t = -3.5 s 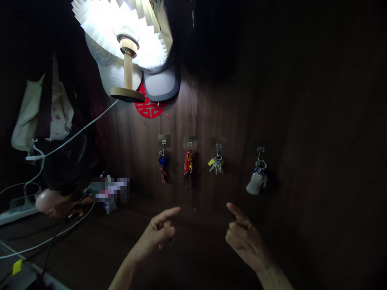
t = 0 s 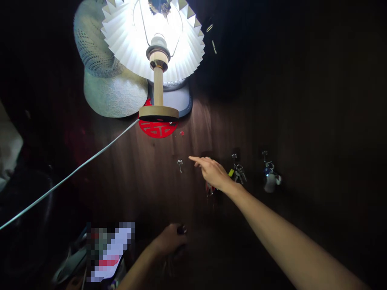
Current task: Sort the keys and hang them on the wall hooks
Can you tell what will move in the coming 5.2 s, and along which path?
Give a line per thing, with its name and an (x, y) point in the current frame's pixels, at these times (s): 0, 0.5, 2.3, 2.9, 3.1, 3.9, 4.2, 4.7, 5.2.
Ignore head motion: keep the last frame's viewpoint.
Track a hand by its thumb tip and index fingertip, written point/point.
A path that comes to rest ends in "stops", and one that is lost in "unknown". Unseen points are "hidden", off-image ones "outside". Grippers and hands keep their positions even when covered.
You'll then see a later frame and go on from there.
keys with blue fobs and reddish strap: (178, 241) (177, 257) stops
keys with red and yellow cords: (209, 188) (212, 180) hidden hidden (273, 238) stops
bunch of silver keys: (239, 174) (239, 174) (230, 171) (231, 174) (230, 173) (218, 200) (210, 264) (210, 274) (210, 274)
left hand: (189, 234)/(188, 233) (209, 190)/(202, 181) (254, 168)/(246, 170) (256, 168)/(257, 171) (254, 165)/(258, 168) (258, 194)/(255, 196) (248, 246)/(248, 241) (255, 167)/(254, 171) unknown
right hand: (205, 166)/(190, 159) (221, 183)/(212, 176) (255, 176)/(243, 171) (254, 162)/(242, 159) (254, 163)/(242, 159) (262, 162)/(243, 159) (263, 163)/(244, 159) (258, 162)/(244, 159) (287, 158)/(275, 150)

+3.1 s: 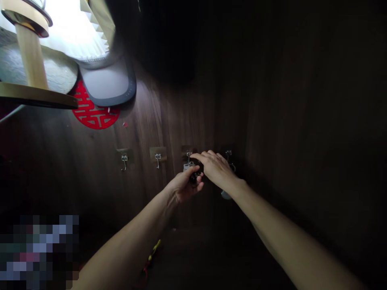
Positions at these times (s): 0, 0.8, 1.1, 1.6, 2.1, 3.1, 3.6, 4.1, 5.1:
keys with red and yellow cords: (152, 256) (152, 256) (152, 256) (152, 256) (152, 256) (152, 256) (152, 256) (152, 256) (88, 286)
bunch of silver keys: (192, 172) (180, 199) (159, 264) (158, 275) stops
small key with yellow tag: (189, 172) (189, 172) (189, 172) (190, 171) hidden hidden hidden (168, 230) (168, 230)
keychain with large gray fob and white discs: (226, 193) (226, 193) (226, 193) (226, 193) (226, 193) (234, 191) (239, 185) (201, 262) outside
keys with dark blue and black heads: (228, 173) (228, 173) (228, 173) (228, 173) (228, 173) hidden hidden hidden (145, 261)
left hand: (199, 166)/(200, 170) (194, 201)/(191, 203) (173, 257)/(174, 252) (203, 169)/(202, 173) unknown
right hand: (201, 163)/(190, 158) (209, 163)/(191, 158) (210, 164)/(191, 158) (204, 163)/(191, 158) (238, 161)/(227, 150) (245, 166)/(232, 155) (235, 146)/(230, 158) (235, 154)/(229, 158) (157, 274)/(151, 260)

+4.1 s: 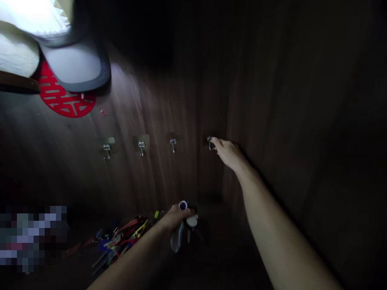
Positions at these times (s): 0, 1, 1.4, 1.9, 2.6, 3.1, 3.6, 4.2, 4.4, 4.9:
keys with red and yellow cords: (129, 235) (72, 259) (55, 271) (35, 282) (31, 264) stops
keychain with large gray fob and white discs: (180, 234) (122, 277) (118, 271) stops
black strap keychain with ring: hidden hidden hidden hidden hidden (107, 233) (113, 235) (103, 228) (108, 230) (126, 228)
keys with dark blue and black heads: hidden (89, 244) (73, 239) stops
left hand: (197, 209)/(195, 211) outside/(115, 268) (84, 268)/(94, 269) (71, 264)/outside (16, 232)/(39, 259) (95, 228)/(103, 231) (111, 241)/(118, 230) (98, 226)/(112, 222) (103, 230)/(114, 229) (108, 236)/(119, 231)
right hand: (213, 139)/(209, 143) (142, 247)/(137, 237) (159, 227)/(157, 225) (147, 232)/(152, 243) (160, 206)/(145, 239) (126, 236)/(126, 236) (140, 236)/(138, 238) (140, 230)/(136, 232) (124, 236)/(122, 237) (123, 232)/(126, 238)

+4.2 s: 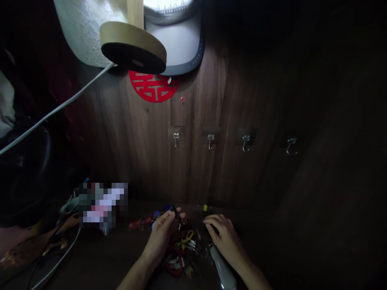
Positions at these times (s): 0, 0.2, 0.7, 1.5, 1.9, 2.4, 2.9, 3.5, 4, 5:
keys with red and yellow cords: (180, 249) (180, 249) (180, 249) (180, 249) (180, 249) (180, 249) (180, 249) (180, 249) (180, 249) (182, 262)
small key with yellow tag: (206, 208) (206, 208) (206, 208) (206, 208) (206, 208) (206, 208) (206, 208) (206, 208) (206, 208) (202, 231)
black strap keychain with ring: (175, 214) (182, 218) (195, 219) (213, 153) (210, 155) (209, 159) stops
left hand: (175, 212)/(180, 210) (182, 217)/(188, 218) (184, 224)/(190, 221) (185, 230)/(189, 233) (185, 230)/(190, 232) (184, 230)/(190, 232) (184, 230)/(191, 232) (184, 231)/(190, 232) (184, 229)/(190, 231) (194, 229)/(198, 226)
right hand: (208, 224)/(202, 225) (199, 228)/(194, 228) (200, 224)/(201, 230) (213, 154)/(216, 163) (209, 158)/(211, 164) (209, 174)/(211, 167) (217, 215)/(209, 207) (213, 223)/(204, 214) (214, 216)/(209, 214) (204, 221)/(206, 225)

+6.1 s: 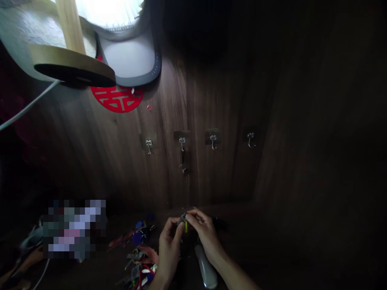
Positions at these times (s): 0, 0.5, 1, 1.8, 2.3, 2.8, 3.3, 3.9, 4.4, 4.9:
small key with yellow tag: (186, 224) (212, 194) (219, 157) (215, 159) stops
keys with dark blue and black heads: (209, 227) (209, 227) (209, 227) (209, 227) (209, 227) (210, 226) (211, 224) (216, 223) (214, 213) (197, 227)
left hand: (184, 224)/(185, 224) (180, 229)/(182, 221) (179, 235)/(184, 226) (180, 236)/(186, 231) (179, 235)/(185, 231) (171, 228)/(178, 222) (166, 236)/(173, 232) (168, 235)/(174, 233) (184, 238)/(189, 230) (203, 255)/(200, 230)
right hand: (186, 215)/(186, 219) (215, 184)/(215, 188) (218, 145)/(219, 150) (218, 165)/(216, 166) (205, 205)/(203, 205) (198, 228)/(192, 231) (218, 221)/(207, 215) (215, 223)/(212, 219) (212, 208)/(214, 213) (194, 221)/(199, 228)

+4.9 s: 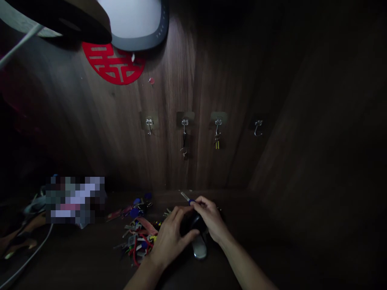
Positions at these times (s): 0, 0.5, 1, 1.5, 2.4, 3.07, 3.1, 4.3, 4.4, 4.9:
keys with dark blue and black heads: (193, 207) (184, 212) (181, 210) (202, 203) (267, 145) (257, 142) (256, 142) (253, 145) stops
left hand: (197, 231)/(196, 210) (182, 211)/(184, 207) (178, 207)/(179, 206) (181, 209)/(180, 207) (188, 219)/(189, 218) (188, 221)/(191, 224) stops
right hand: (191, 201)/(195, 208) (191, 200)/(188, 201) (186, 211)/(188, 210) (207, 192)/(207, 196) (263, 145)/(267, 133) (258, 137)/(259, 131) (257, 138)/(259, 131) (224, 199)/(217, 194) (221, 203)/(214, 200) (215, 208)/(210, 209)

